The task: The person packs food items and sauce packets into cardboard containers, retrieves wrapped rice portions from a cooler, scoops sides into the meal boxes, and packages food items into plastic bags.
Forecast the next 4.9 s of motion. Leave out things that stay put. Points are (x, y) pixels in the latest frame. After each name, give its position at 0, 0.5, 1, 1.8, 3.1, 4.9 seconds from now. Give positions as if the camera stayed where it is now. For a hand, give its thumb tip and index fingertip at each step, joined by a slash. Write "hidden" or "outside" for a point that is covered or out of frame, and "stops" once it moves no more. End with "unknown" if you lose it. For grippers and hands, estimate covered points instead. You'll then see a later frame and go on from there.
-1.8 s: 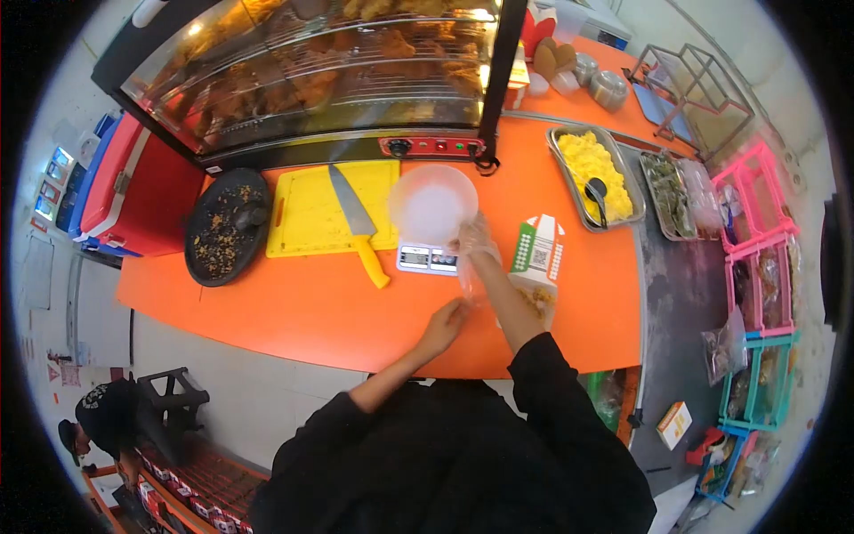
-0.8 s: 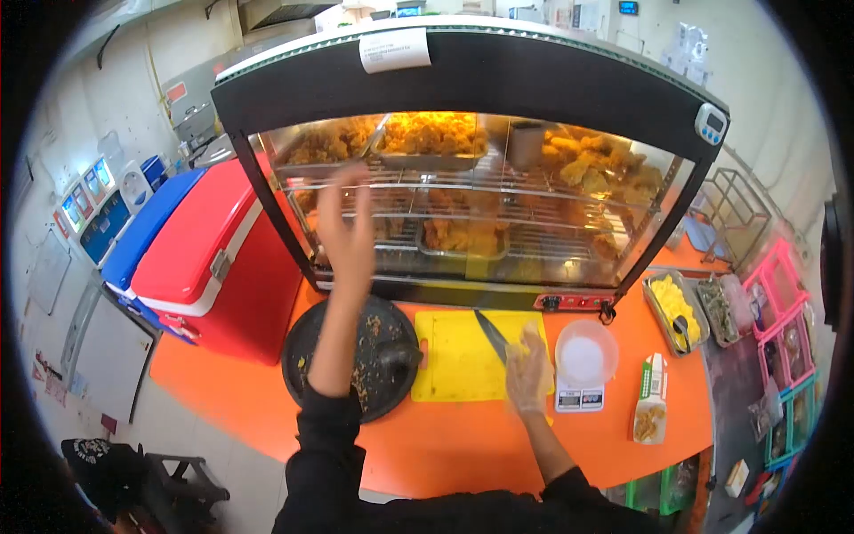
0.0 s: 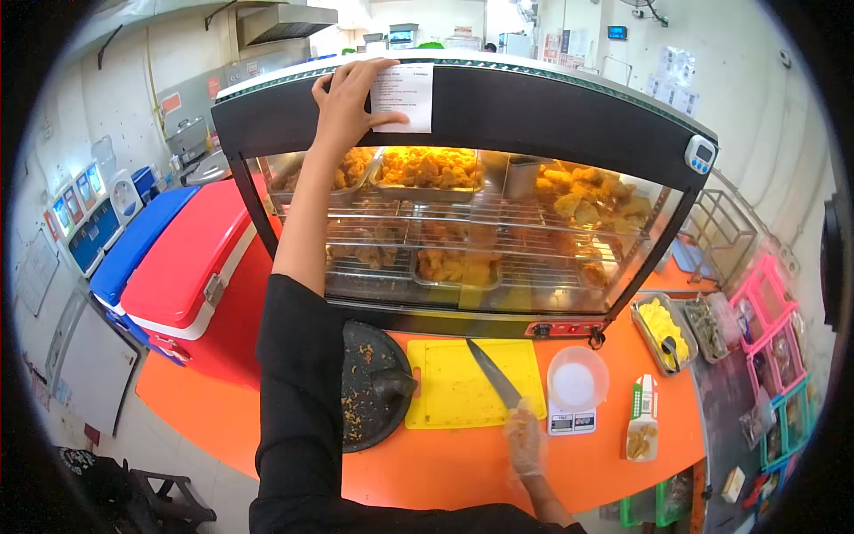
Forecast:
white paper receipt: (402, 97) (420, 91) (412, 94) stops
left hand: (405, 112)/(394, 65) (423, 109)/(409, 55) (487, 466)/(405, 461) outside unknown
right hand: (515, 429)/(520, 414) (499, 436)/(499, 429) (500, 497)/(494, 488) outside unknown

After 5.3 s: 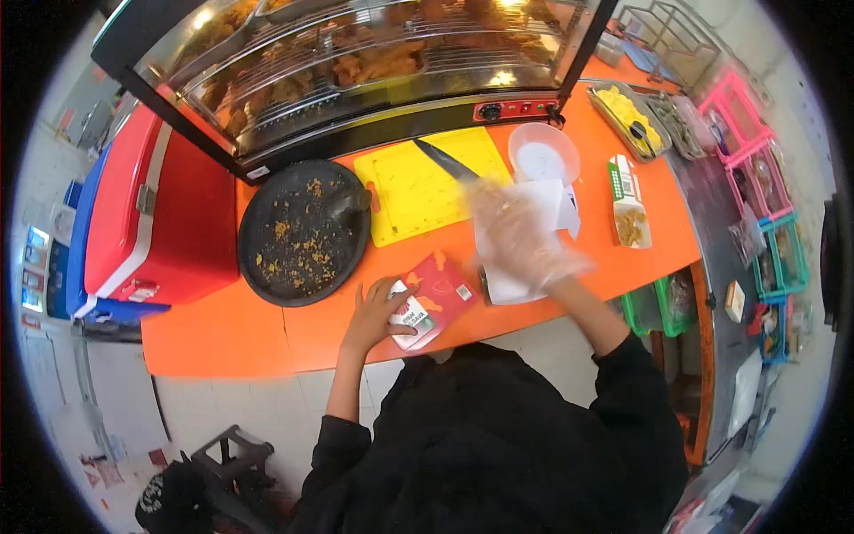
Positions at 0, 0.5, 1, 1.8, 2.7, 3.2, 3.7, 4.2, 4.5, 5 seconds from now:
red and white meal box: (430, 300) (381, 360) (397, 325) hidden hidden hidden hidden hidden hidden hidden
blue cooler lid: (83, 234) (83, 234) (83, 234) (83, 234) (64, 208) (109, 184) (100, 218) (96, 181) stops
wrapped white rice portion: hidden hidden hidden hidden (69, 296) (97, 269) (117, 264) (71, 272) (71, 321) (97, 343)
left hand: (412, 335)/(411, 289) (393, 392)/(369, 369) (363, 408)/(383, 376) (170, 445)/(174, 431) (67, 333)/(65, 325) (90, 279)/(92, 277) (112, 268)/(112, 267) (65, 282)/(66, 269) (60, 319)/(67, 312) (84, 340)/(92, 333)
right hand: (491, 257)/(476, 203) (416, 385)/(388, 337) (407, 310)/(404, 286) (75, 378)/(69, 372) unknown

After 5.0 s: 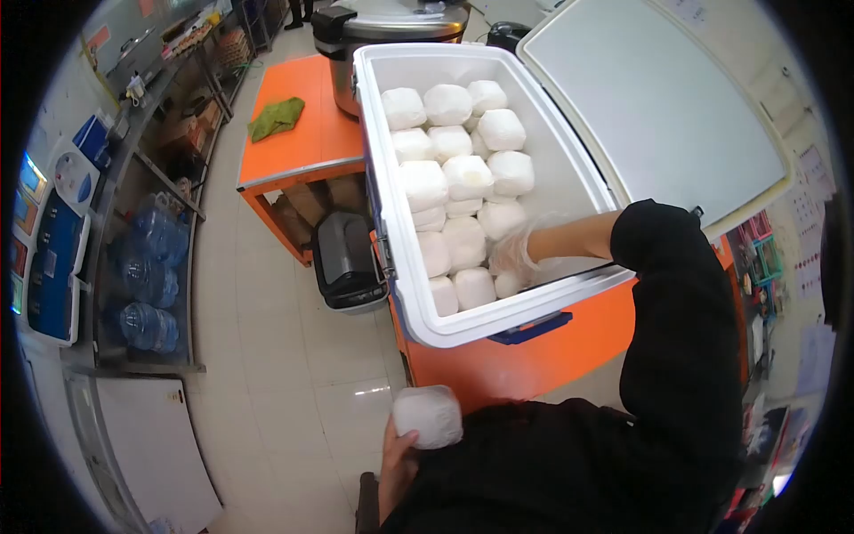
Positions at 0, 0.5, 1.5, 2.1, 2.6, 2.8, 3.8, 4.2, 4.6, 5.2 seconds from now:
white paper receipt: hidden hidden hidden hidden hidden hidden (748, 114) (748, 114) (751, 116) (729, 224)
blue cooler lid: (654, 107) (654, 107) (530, 88) (543, 132) stops
wrapped white rice portion: (427, 417) (441, 431) (466, 457) (642, 338) (690, 286) (680, 269) (705, 265) (707, 258) stops
wrapped white rice portion: (511, 274) (583, 393) (480, 446) (666, 336) (723, 286) (709, 253) (731, 248) stops
left hand: (411, 431)/(409, 399) (557, 432)/(545, 379) (506, 478)/(483, 442) (691, 347)/(675, 327) (720, 291)/(711, 281) (710, 268)/(701, 261) (706, 271)/(703, 265) (710, 262)/(705, 259) (765, 138)/(760, 124) (739, 232)/(735, 220)
right hand: (523, 278)/(502, 271) (642, 412)/(621, 386) (663, 308)/(679, 273) (718, 349)/(712, 335) (733, 285)/(734, 278) (716, 256)/(719, 252) (727, 260)/(723, 249) (729, 255)/(726, 246) (731, 252)/(730, 245) (713, 264)/(711, 260)

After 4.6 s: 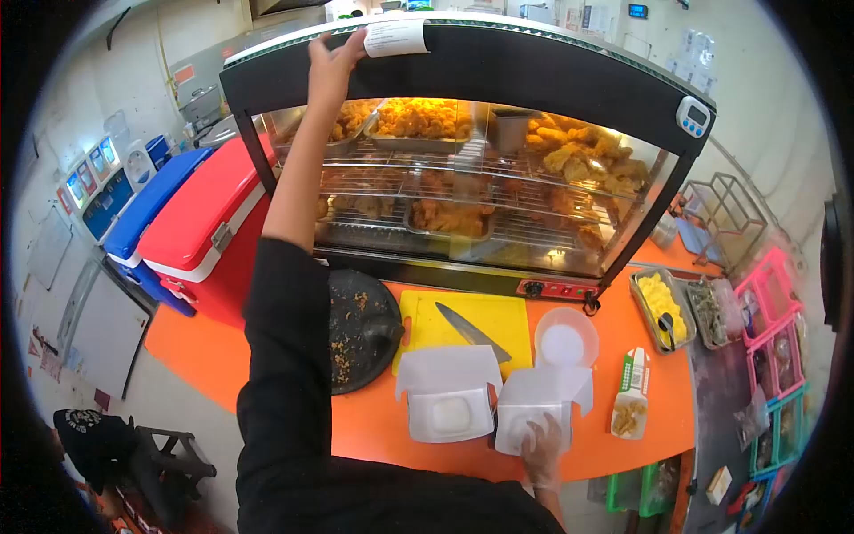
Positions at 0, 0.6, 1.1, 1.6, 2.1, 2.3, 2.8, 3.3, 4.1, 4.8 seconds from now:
white paper receipt: (395, 37) (368, 332) (434, 443) stops
red and white meal box: (448, 395) (448, 390) (451, 375) (455, 391) stops
black serving scoop: (666, 324) (666, 324) (666, 324) (666, 324) (667, 309) (668, 309) (676, 332) (661, 338) (660, 342) (658, 351)
left hand: (363, 41)/(335, 35) (359, 354)/(363, 323) (427, 446)/(428, 432) (589, 415)/(595, 407) (668, 329)/(660, 322) (666, 324)/(658, 323) (656, 343)/(651, 342) (651, 345)/(646, 347) (656, 343)/(651, 345) (659, 343)/(652, 344)
right hand: (527, 437)/(534, 423) (458, 438)/(454, 429) (462, 430)/(462, 426) (671, 335)/(672, 329) (683, 314)/(681, 312) (682, 314)/(682, 309) (686, 335)/(685, 328) (678, 337)/(678, 327) (671, 343)/(673, 346) (671, 349)/(669, 347)

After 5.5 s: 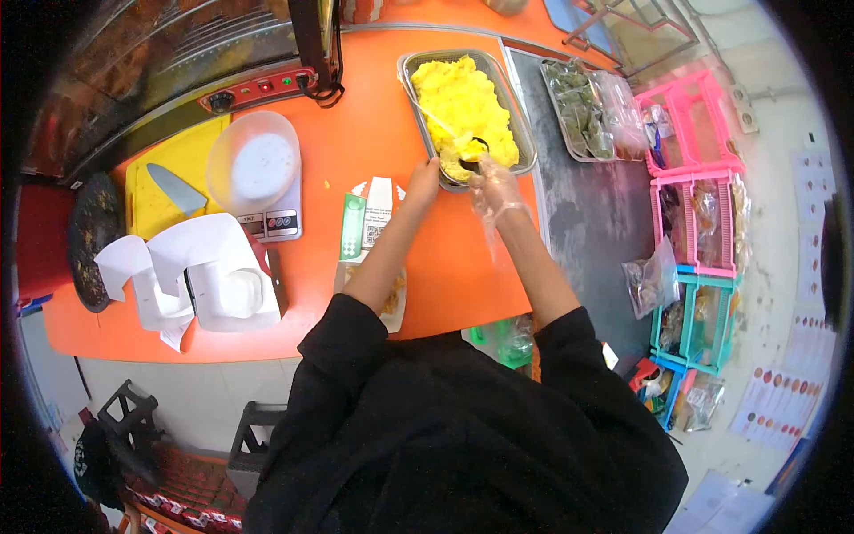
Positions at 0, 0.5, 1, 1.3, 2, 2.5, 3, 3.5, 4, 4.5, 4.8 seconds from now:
black serving scoop: (472, 155) (223, 356) (179, 351) (172, 353) (169, 357) (403, 198) (451, 149) (451, 136) (451, 155) (463, 147) (458, 163)
left hand: (436, 156)/(437, 159) (226, 406)/(209, 385) (199, 370)/(195, 349) (203, 363)/(197, 338) (203, 358)/(196, 335) (234, 356)/(214, 334) (437, 168)/(433, 144) (455, 174)/(445, 176) stops
right hand: (479, 153)/(476, 165) (247, 351)/(250, 366) (201, 364)/(197, 336) (192, 366)/(190, 339) (183, 365)/(195, 349) (409, 223)/(409, 220) (463, 175)/(465, 141) (468, 173)/(454, 141) (467, 177)/(468, 172) (489, 166)/(468, 149) (475, 176)/(475, 170)

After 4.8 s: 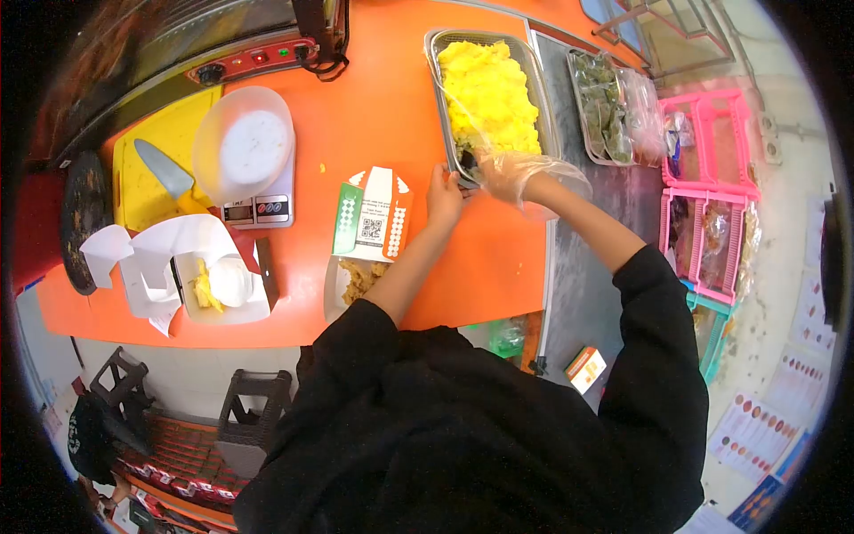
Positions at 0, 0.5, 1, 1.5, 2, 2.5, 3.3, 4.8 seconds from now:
white paper receipt: (161, 320) (161, 320) (161, 320) (161, 320) (161, 320) (161, 320) (167, 339) (159, 345)
black serving scoop: (468, 159) (475, 161) (476, 157) (488, 166) (187, 388) (114, 342) (395, 201) (253, 304)
left hand: (456, 170)/(457, 169) (455, 175)/(456, 171) (456, 173)/(457, 168) (464, 214)/(457, 200) (173, 416)/(164, 403) (130, 375)/(128, 369) (153, 337)/(150, 334) (119, 336)/(114, 324)
right hand: (486, 176)/(485, 168) (482, 180)/(486, 174) (477, 174)/(481, 162) (501, 170)/(498, 174) (295, 313)/(293, 328) (137, 352)/(124, 330) (432, 203)/(435, 195) (217, 356)/(216, 349)

